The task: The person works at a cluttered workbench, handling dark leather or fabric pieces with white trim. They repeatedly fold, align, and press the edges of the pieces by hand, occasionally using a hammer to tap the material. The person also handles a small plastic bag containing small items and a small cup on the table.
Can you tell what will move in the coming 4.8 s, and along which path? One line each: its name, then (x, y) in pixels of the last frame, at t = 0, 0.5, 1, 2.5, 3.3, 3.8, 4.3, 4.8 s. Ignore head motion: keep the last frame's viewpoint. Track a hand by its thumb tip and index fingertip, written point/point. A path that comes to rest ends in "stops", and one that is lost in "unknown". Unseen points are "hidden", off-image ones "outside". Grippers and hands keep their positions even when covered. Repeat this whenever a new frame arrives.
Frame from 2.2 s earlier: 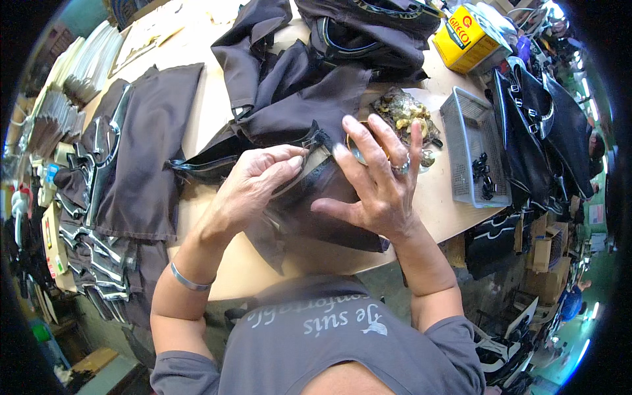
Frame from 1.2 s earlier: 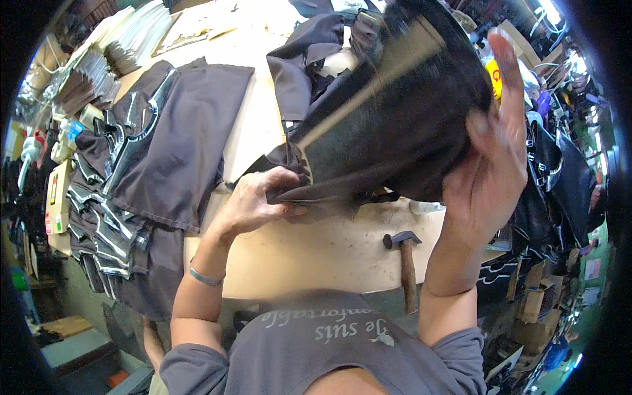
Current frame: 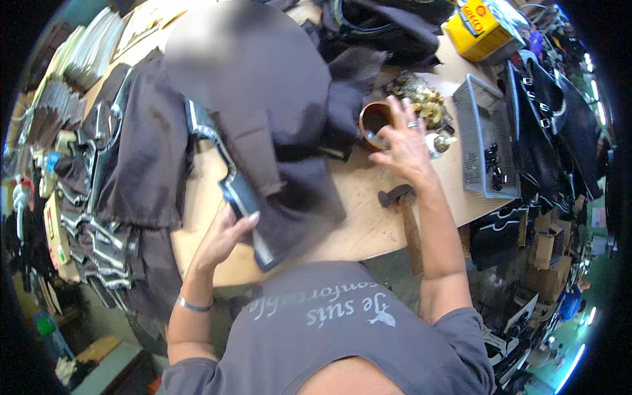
dark fabric bag lining with leather trim: (267, 148) (264, 137) (261, 139) (281, 170) (293, 165) (297, 169) (299, 173) (294, 173)
left hand: (257, 216)/(256, 209) (273, 169)/(284, 164) (256, 160)/(273, 160) (185, 236)/(171, 220) (303, 134)/(317, 133) (304, 140)/(318, 140) (303, 144)/(316, 142) (298, 145)/(312, 142)
right hand: (378, 159)/(385, 139) (307, 258)/(295, 229) (316, 248)/(302, 240) (369, 159)/(377, 129) (317, 185)/(326, 134) (313, 184)/(336, 124) (322, 188)/(340, 143) (312, 195)/(320, 152)

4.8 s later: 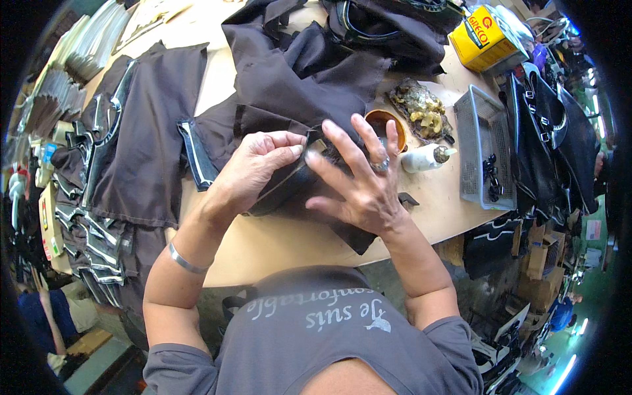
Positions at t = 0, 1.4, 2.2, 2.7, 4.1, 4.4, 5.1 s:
dark fabric bag lining with leather trim: (294, 180) (170, 141) (164, 94) stops
dark fabric bag lining with leather trim: (323, 67) (317, 72) (258, 184) (355, 35) (270, 135) (278, 133) (272, 135)
left hand: (298, 150)/(313, 147) (126, 150)/(109, 132) (235, 202)/(239, 167) (177, 90)/(154, 63) (229, 185)/(227, 171) (228, 185)/(226, 171) (240, 194)/(237, 182)
right hand: (310, 201)/(320, 158) (296, 106)/(294, 61) (309, 143)/(345, 74) (348, 149)/(425, 14) (290, 181)/(287, 151) (254, 180)/(238, 151) (234, 191)/(210, 172)

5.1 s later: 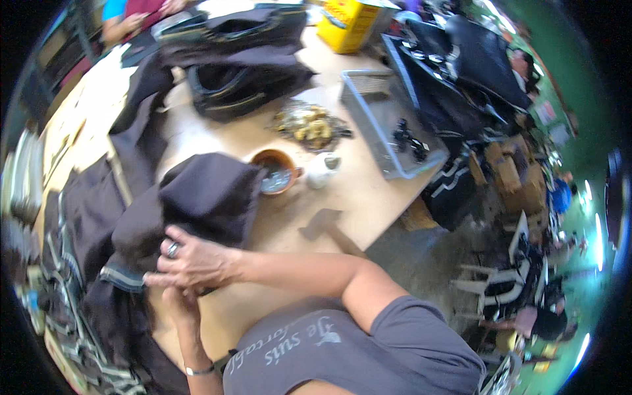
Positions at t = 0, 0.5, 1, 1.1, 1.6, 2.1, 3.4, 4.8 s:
dark fabric bag lining with leather trim: (183, 222) (156, 220) (158, 225) (159, 225) (161, 224) (161, 224) (163, 226) (179, 278)
left hand: (188, 280)/(181, 271) (182, 244)/(183, 239) (171, 243)/(183, 241) (174, 243)/(187, 243) (179, 244)/(189, 244) (175, 246)/(185, 243) (178, 242)/(191, 240) (141, 339)/(122, 321)
right hand: (177, 282)/(151, 277) (221, 270)/(194, 246) (236, 274)/(208, 263) (234, 276)/(205, 264) (226, 274)/(211, 273) (229, 277)/(217, 277) (254, 254)/(242, 234) (280, 203)/(272, 172)

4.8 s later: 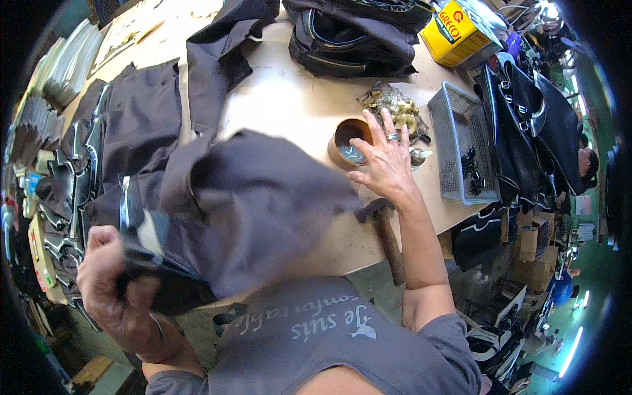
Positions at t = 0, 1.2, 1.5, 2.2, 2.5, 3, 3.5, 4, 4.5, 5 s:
dark fabric bag lining with leather trim: (242, 212) (258, 233) (259, 232) (257, 233) (256, 233) (272, 156) (225, 137) (229, 133) (228, 141) (225, 142)
left hand: (161, 271)/(141, 240) (264, 187)/(280, 191) (261, 183)/(278, 190) (256, 183)/(275, 186) (260, 186)/(271, 184) (258, 262)/(252, 233) (127, 150)/(133, 141) (212, 217)/(210, 210) (208, 196)/(211, 175) (210, 198)/(217, 177)
right hand: (348, 175)/(353, 143) (277, 238)/(295, 169) (284, 234)/(295, 180) (277, 239)/(281, 190) (300, 215)/(307, 171) (345, 85)/(387, 11) (352, 133)/(373, 93) (356, 170)/(367, 155) (282, 247)/(262, 223) (276, 235)/(256, 222)

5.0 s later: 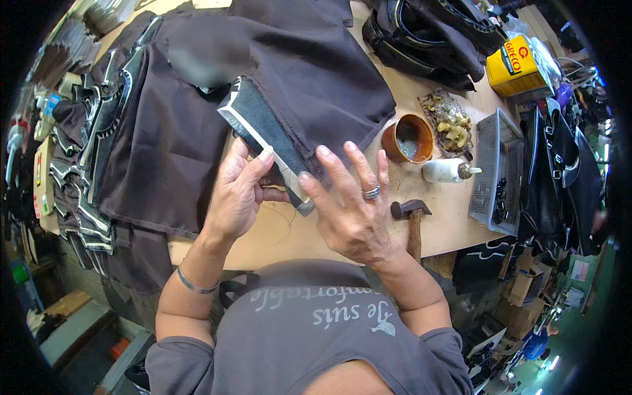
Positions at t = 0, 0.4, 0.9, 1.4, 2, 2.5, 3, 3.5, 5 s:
dark fabric bag lining with leather trim: (296, 97) (297, 98) (298, 96) (297, 96) (313, 77) (315, 174) (318, 179) (307, 175) (309, 178)
left hand: (264, 151)/(274, 131) (267, 153)/(276, 135) (267, 145)/(275, 130) (269, 145)/(277, 133) (297, 168)/(294, 140) (274, 252)/(249, 224) (343, 158)/(353, 142) (323, 136)/(340, 137) (325, 146)/(340, 145)
right hand: (321, 209)/(305, 189) (313, 215)/(309, 202) (419, 168)/(417, 158) (310, 225)/(305, 203) (312, 192)/(322, 181) (399, 171)/(407, 149) (372, 196)/(387, 150) (322, 199)/(348, 131) (339, 201)/(358, 150)

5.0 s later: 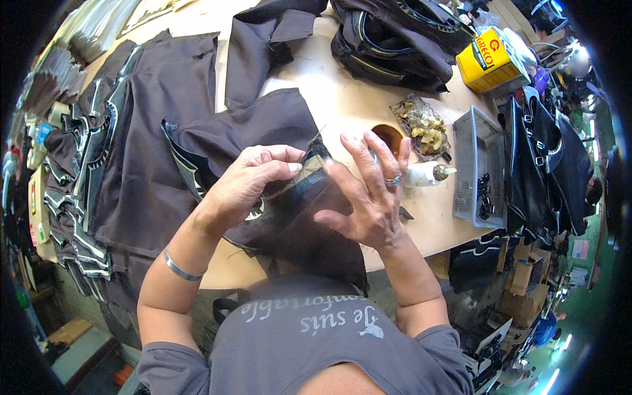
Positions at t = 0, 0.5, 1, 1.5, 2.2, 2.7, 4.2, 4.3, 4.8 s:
dark fabric bag lining with leather trim: (281, 197) (283, 201) (258, 191) (77, 124) (188, 114) (189, 129) stops
dark fabric bag lining with leather trim: (265, 44) (265, 44) (265, 44) (269, 34) (276, 19) (291, 106) (202, 29) (213, 16) (282, 129)
left hand: (296, 166)/(311, 164) (293, 164)/(309, 157) (288, 208)/(237, 98) (89, 81)/(72, 102) (203, 108)/(192, 95) (265, 119)/(260, 111) (155, 19)/(163, 7) (179, 30)/(188, 16) (219, 153)/(213, 143)
right hand: (314, 217)/(327, 167) (310, 209)/(332, 158) (370, 204)/(418, 143) (408, 59)/(395, 38) (264, 99)/(262, 64) (308, 211)/(312, 155) (389, 165)/(432, 134) (438, 173)/(481, 144) (273, 196)/(289, 151)

